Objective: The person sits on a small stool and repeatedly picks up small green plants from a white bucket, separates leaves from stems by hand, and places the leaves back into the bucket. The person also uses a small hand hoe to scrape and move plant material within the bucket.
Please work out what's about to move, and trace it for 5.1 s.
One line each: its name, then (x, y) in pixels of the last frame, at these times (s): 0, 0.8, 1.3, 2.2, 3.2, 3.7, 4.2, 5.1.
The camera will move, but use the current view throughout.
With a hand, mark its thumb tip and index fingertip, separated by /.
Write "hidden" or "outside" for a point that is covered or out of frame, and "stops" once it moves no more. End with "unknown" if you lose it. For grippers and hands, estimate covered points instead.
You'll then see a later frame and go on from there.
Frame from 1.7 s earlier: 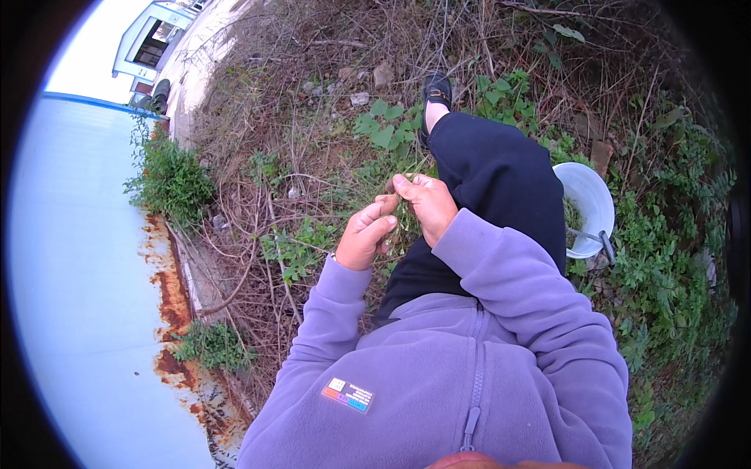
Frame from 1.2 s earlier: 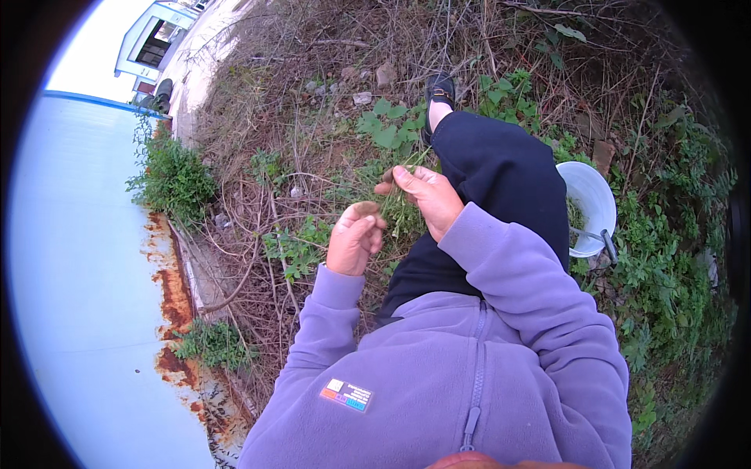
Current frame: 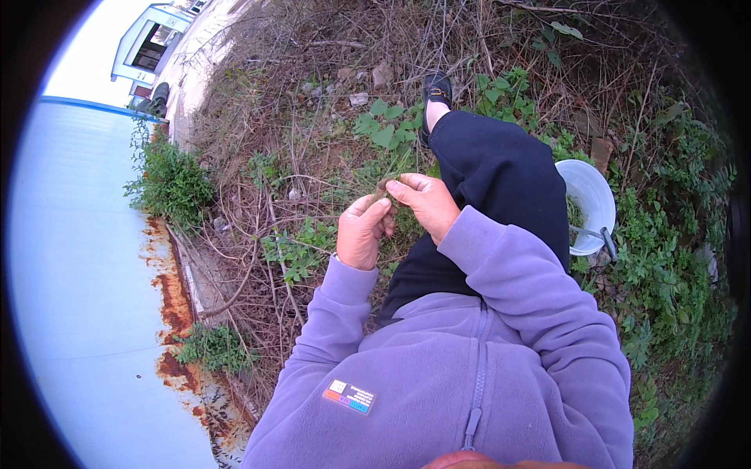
small green plant sprig: (392, 197) (394, 200) (391, 196) (404, 200) (395, 197) (407, 128) hidden hidden
left hand: (383, 201)/(387, 197) (375, 211)/(382, 212) (390, 200)/(394, 192) (378, 209)/(388, 208) (393, 225)/(397, 226) (337, 211)/(339, 222) (358, 209)/(359, 211) (411, 208)/(413, 205)
right hand: (391, 183)/(384, 191) (394, 181)/(383, 191) (392, 185)/(382, 193) (406, 165)/(396, 171) (393, 184)/(388, 197) (409, 160)/(406, 135) (596, 114)/(594, 120) (539, 223)/(548, 210)

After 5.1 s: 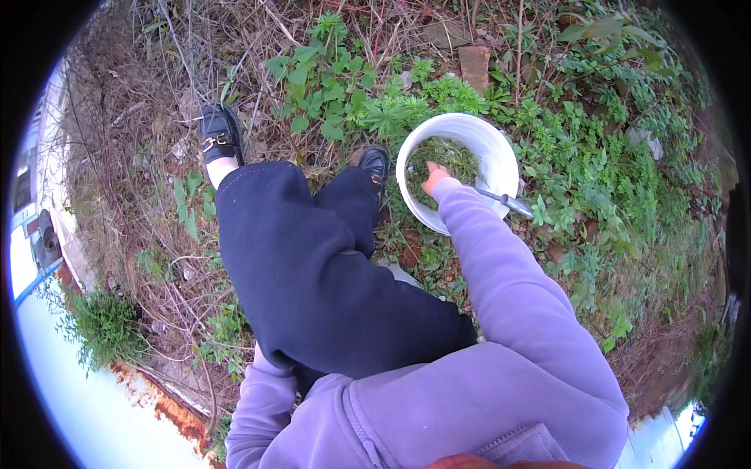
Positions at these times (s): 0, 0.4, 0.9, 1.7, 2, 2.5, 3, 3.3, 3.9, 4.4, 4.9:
green plant sprig with pale buds: hidden hidden hidden (459, 181) (457, 218) (147, 387) (165, 358) (174, 360) (192, 371) (195, 366) (195, 372)
left hand: (273, 282)/(275, 269) (277, 272)/(277, 261) (271, 292)/(270, 281) (272, 283)/(271, 268) (246, 289)/(246, 273) (143, 396)/(118, 342) (155, 356)/(163, 346) (164, 358)/(166, 347) (180, 364)/(181, 360) (176, 376)/(183, 358) (195, 375)/(191, 365)
right hand: (425, 185)/(430, 162) (415, 185)/(417, 161) (427, 176)/(426, 171) (486, 177)/(483, 162) (538, 243)/(535, 204) (152, 400)/(134, 382) (167, 360)/(159, 348) (175, 358)/(169, 349) (171, 366)/(165, 342) (180, 359)/(178, 343) (179, 369)/(178, 364)

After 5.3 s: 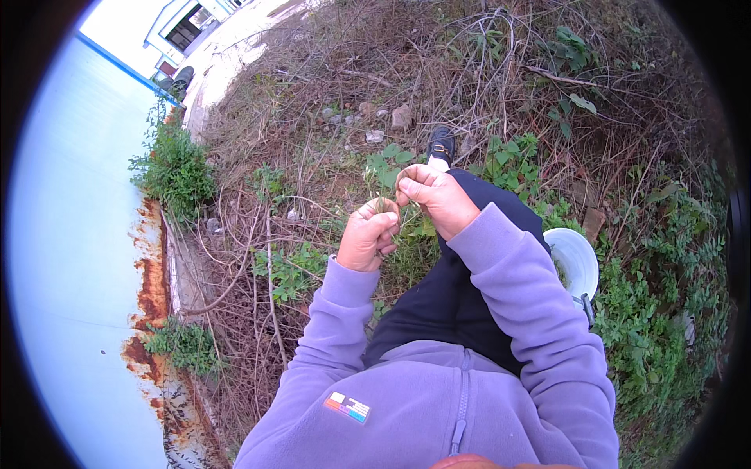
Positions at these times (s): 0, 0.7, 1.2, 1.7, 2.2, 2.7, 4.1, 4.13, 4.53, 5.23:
green plant sprig with pale buds: (390, 197) (385, 203) (386, 203) (386, 201) (385, 198) (390, 206) (408, 189) (408, 191) (402, 200) (400, 208)
left hand: (393, 214)/(394, 208) (386, 204)/(385, 201) (384, 210)/(385, 208) (379, 204)/(381, 205) (388, 205)/(392, 204) (396, 212)/(397, 211) (350, 201)/(365, 196) (352, 201)/(365, 196) (384, 209)/(389, 208) (390, 215)/(393, 204)
right hand: (400, 184)/(395, 184) (392, 194)/(386, 192) (395, 192)/(388, 192) (405, 182)/(400, 178) (397, 190)/(392, 187) (398, 194)/(395, 191) (423, 162)/(419, 166) (422, 162)/(418, 167) (400, 183)/(400, 186) (400, 186)/(396, 188)

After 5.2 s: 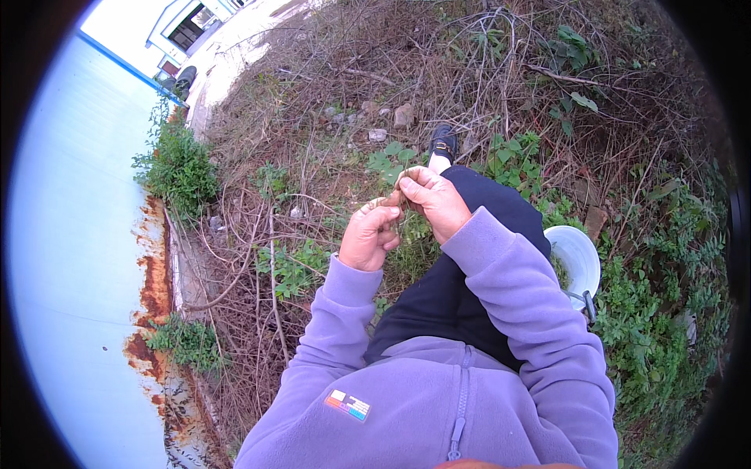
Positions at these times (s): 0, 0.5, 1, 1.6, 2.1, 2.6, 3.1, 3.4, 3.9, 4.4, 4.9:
green plant sprig with pale buds: (401, 203) (407, 202) (427, 191) (408, 202) (418, 198) (434, 194) (393, 204) (397, 215) (388, 206) (386, 212) (381, 214)
left hand: (392, 209)/(395, 198) (395, 209)/(395, 208) (387, 210)/(386, 214) (394, 206)/(394, 207) (400, 218)/(395, 214) (394, 226)/(389, 224) (382, 217)/(380, 216) (405, 223)/(404, 220) (364, 197)/(370, 200) (370, 200)/(376, 204) (368, 197)/(370, 201)
right hand: (402, 181)/(398, 183) (415, 170)/(408, 172) (442, 150)/(437, 149) (408, 175)/(399, 179) (422, 164)/(416, 165) (450, 146)/(444, 146) (399, 194)/(398, 188) (397, 204)/(391, 199) (396, 196)/(391, 201) (389, 207)/(391, 214) (386, 212)/(392, 220)

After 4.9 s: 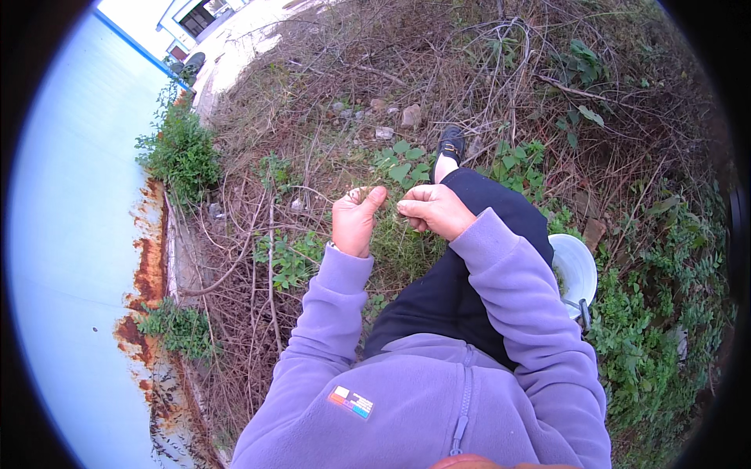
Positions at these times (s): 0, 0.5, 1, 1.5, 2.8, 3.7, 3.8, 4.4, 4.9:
green plant sprig with pale buds: (392, 208) (380, 196) (380, 184) (385, 176) (384, 218) (401, 199) (401, 200) (390, 220) (405, 210)
left hand: (380, 190)/(381, 194) (366, 185)/(366, 189) (377, 186)/(377, 188) (379, 180)/(379, 183) (373, 206)/(371, 208) (385, 211)/(398, 207) (382, 209)/(397, 210) (382, 212)/(385, 214) (393, 218)/(398, 218)
right hand: (397, 205)/(402, 214) (398, 205)/(399, 207) (399, 213)/(404, 225) (410, 191)/(421, 200) (395, 233)/(400, 228) (411, 190)/(407, 187) (413, 187)/(410, 185) (407, 197)/(406, 167) (410, 197)/(405, 192)

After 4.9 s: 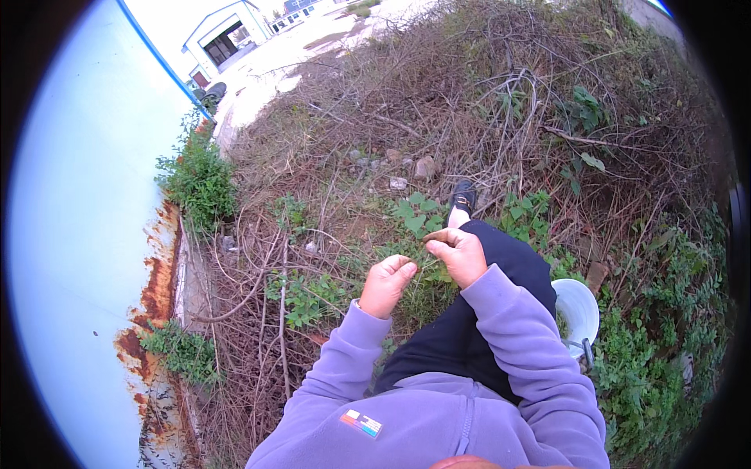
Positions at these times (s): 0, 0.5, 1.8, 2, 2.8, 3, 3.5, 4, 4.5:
left hand: (412, 265)/(416, 265) (397, 271)/(401, 274) (461, 243)/(464, 238) (480, 257)/(482, 256) (487, 273)/(490, 274) (485, 274)/(489, 274) (481, 273)/(486, 273) stops
right hand: (428, 246)/(423, 241) (429, 254)/(425, 222) (449, 230)/(446, 230) (472, 238)/(471, 236) (488, 249)/(489, 247) (489, 250)/(488, 248) (484, 247)/(484, 248) (487, 251)/(487, 251) (495, 255)/(497, 252)

